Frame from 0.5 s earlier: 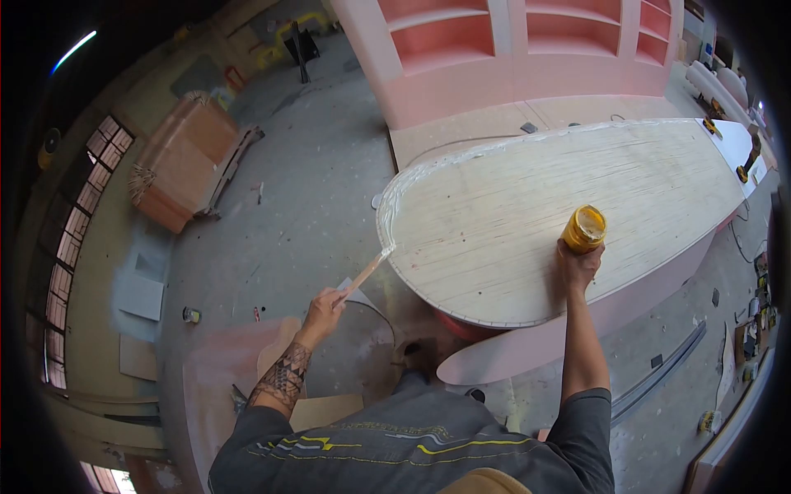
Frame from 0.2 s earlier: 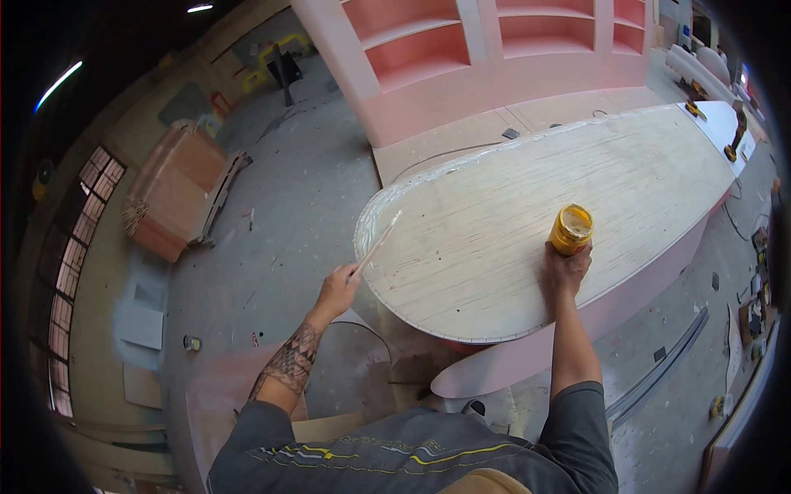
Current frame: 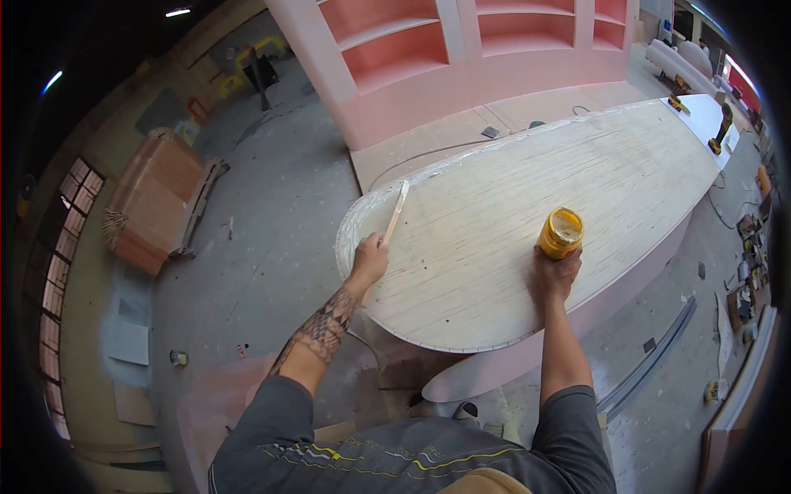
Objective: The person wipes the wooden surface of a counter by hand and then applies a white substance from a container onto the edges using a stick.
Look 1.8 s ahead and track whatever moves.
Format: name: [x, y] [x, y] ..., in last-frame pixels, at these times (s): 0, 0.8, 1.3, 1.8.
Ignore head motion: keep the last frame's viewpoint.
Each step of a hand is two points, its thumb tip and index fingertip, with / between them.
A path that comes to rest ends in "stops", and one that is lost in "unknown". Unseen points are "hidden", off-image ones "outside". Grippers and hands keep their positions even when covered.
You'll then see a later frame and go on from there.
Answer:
wooden spreading stick: [391, 228] [461, 217] [385, 217] [362, 190]
left hand: [386, 247]/[386, 239] [458, 221]/[460, 217] [388, 226]/[386, 210] [362, 191]/[367, 187]

